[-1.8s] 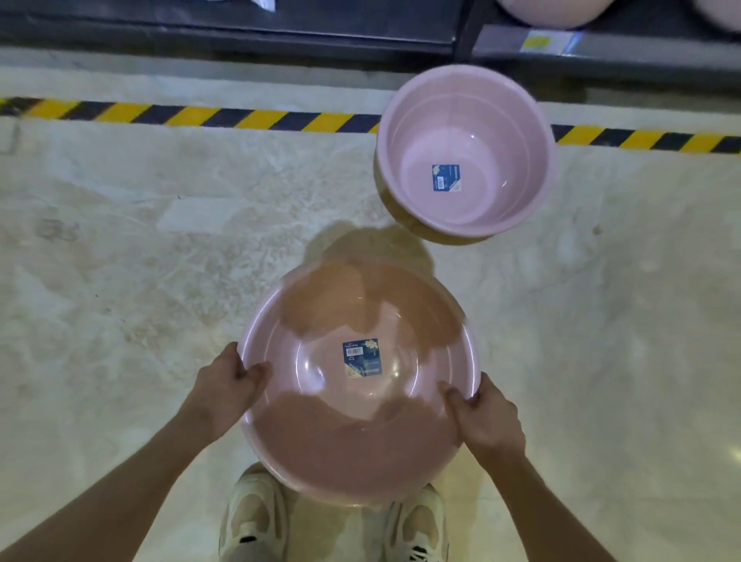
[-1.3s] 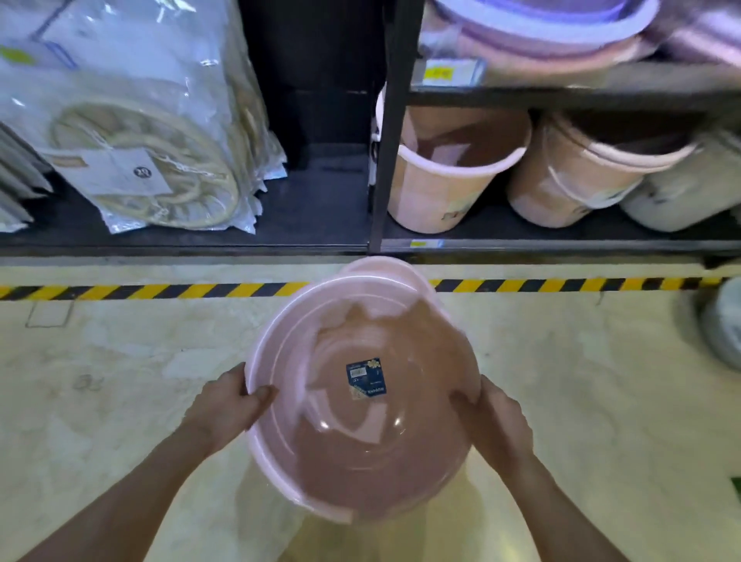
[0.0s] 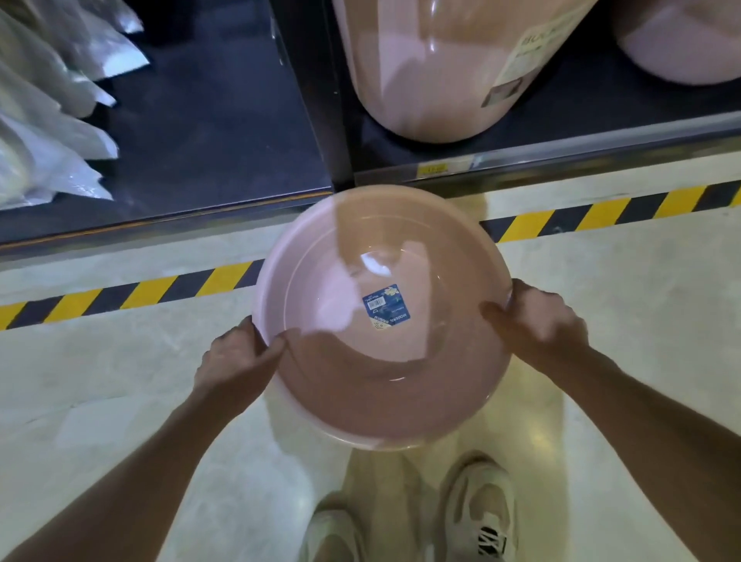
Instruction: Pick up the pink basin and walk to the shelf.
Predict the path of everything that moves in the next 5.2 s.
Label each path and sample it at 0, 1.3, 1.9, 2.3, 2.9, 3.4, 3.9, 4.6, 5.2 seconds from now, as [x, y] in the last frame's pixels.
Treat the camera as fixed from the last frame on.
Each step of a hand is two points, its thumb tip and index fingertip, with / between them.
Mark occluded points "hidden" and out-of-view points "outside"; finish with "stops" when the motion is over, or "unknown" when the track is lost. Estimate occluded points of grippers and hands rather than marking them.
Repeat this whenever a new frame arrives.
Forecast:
pink plastic basin: [383, 316] hidden hidden hidden hidden hidden hidden hidden outside

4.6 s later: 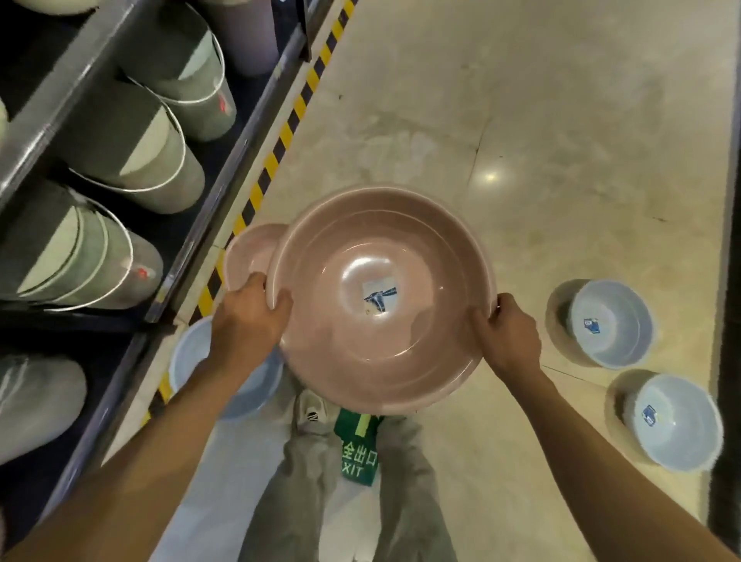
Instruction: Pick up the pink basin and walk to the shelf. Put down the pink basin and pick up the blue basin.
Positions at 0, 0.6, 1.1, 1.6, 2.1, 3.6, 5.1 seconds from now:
pink plastic basin: [380, 299] [354, 311] [353, 318] [356, 313] [306, 268] [275, 262] [275, 262]
blue plastic basin: [223, 369] [223, 369] [223, 369] [223, 369] [223, 369] [223, 369] [101, 263]
left hand: [284, 289]/[267, 301] [308, 322]/[296, 326] [312, 330]/[302, 335] [310, 322]/[302, 328] [250, 282]/[246, 292] [212, 346]/[200, 348] [8, 345]/[11, 344]
right hand: [476, 307]/[489, 317] [404, 307]/[412, 310] [399, 318]/[406, 319] [403, 310]/[409, 314] [362, 254]/[371, 263] [301, 285]/[310, 286] [202, 239]/[202, 233]

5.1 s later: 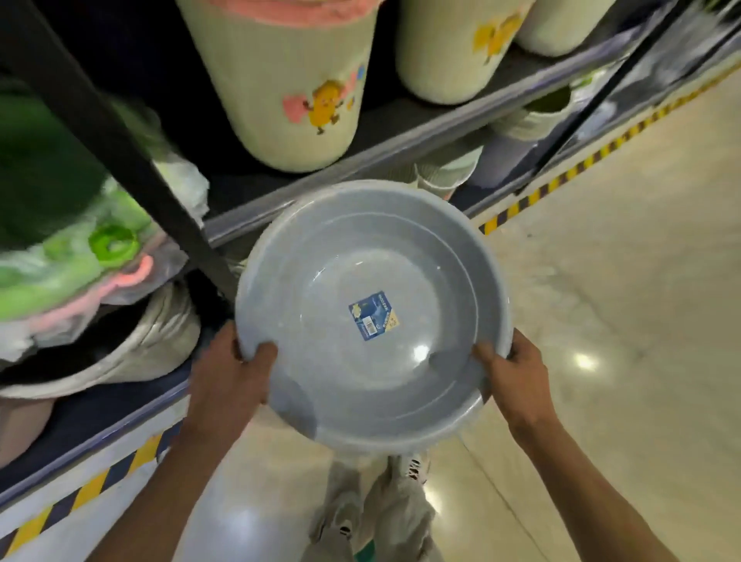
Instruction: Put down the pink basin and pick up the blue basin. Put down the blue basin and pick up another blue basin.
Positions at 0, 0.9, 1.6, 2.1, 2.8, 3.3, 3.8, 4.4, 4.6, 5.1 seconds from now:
blue plastic basin: [374, 315] hidden hidden hidden hidden outside outside outside outside outside

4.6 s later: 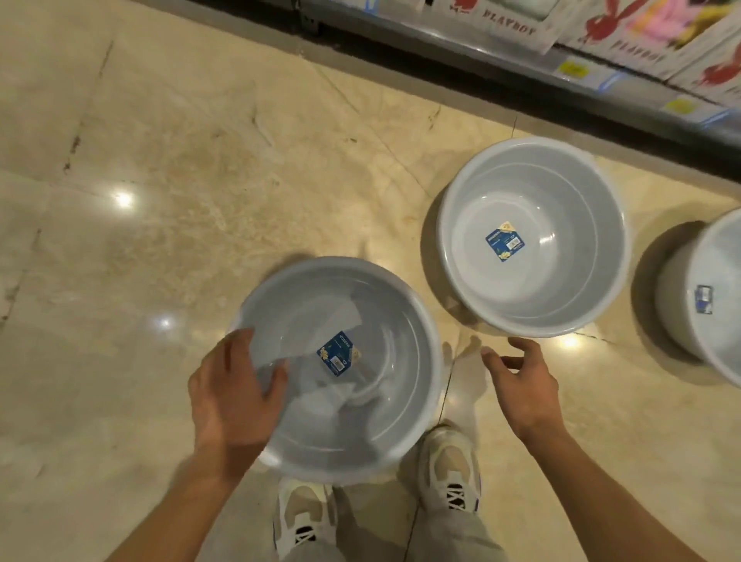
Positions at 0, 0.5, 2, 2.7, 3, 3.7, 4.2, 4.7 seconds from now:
blue plastic basin: [534, 238] [534, 238] [363, 304] [334, 374] [333, 356] stops
left hand: [281, 363]/[250, 338] [466, 233]/[424, 214] [232, 355]/[225, 397] [254, 432]/[248, 452] [253, 404]/[234, 419] [663, 308]/[579, 239] outside outside
right hand: [487, 343]/[507, 338] [594, 313]/[607, 325] [481, 332]/[478, 352] [421, 392]/[442, 377] [432, 387]/[459, 379] outside outside outside

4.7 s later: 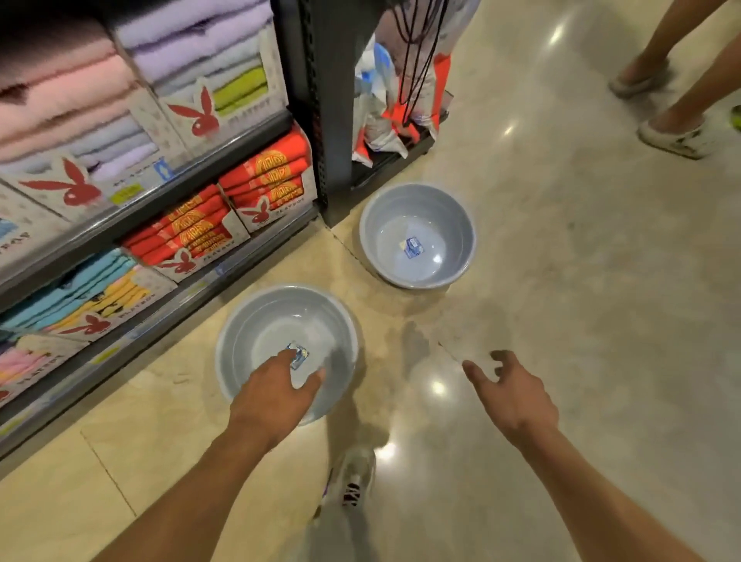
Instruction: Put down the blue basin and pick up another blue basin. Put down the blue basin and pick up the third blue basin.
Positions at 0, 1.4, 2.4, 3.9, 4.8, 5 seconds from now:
blue plastic basin: [417, 236] [419, 243] [282, 350] outside outside outside
left hand: [321, 364]/[293, 345] [370, 249]/[365, 253] [234, 405]/[236, 415] outside outside outside
right hand: [468, 356]/[491, 351] [464, 245]/[470, 254] [328, 313]/[338, 305] [95, 495]/[115, 465] outside outside

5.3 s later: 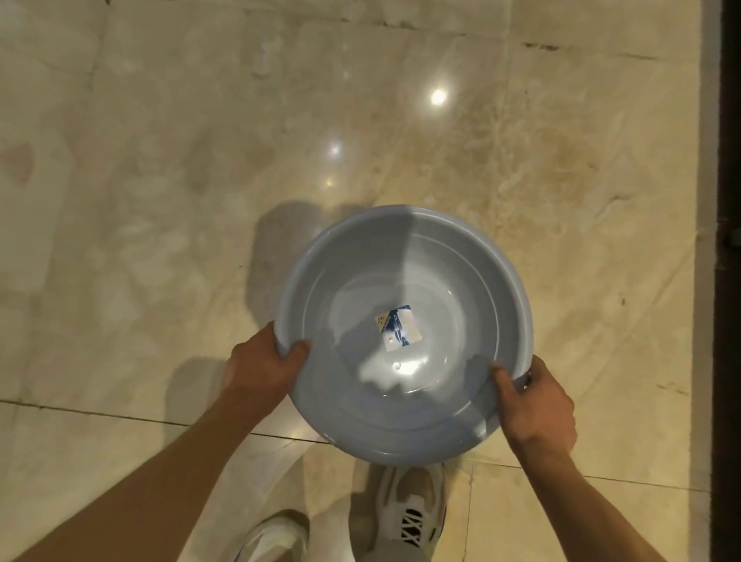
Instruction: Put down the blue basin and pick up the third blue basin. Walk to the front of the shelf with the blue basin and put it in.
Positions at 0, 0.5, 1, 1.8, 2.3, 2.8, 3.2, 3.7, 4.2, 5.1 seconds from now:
blue plastic basin: [403, 335] [405, 329] [304, 311] hidden hidden hidden outside outside outside outside
left hand: [305, 337]/[294, 331] [306, 330]/[297, 327] [97, 370]/[102, 382] unknown
right hand: [496, 358]/[510, 363] [493, 355]/[514, 366] [499, 285]/[522, 293] unknown

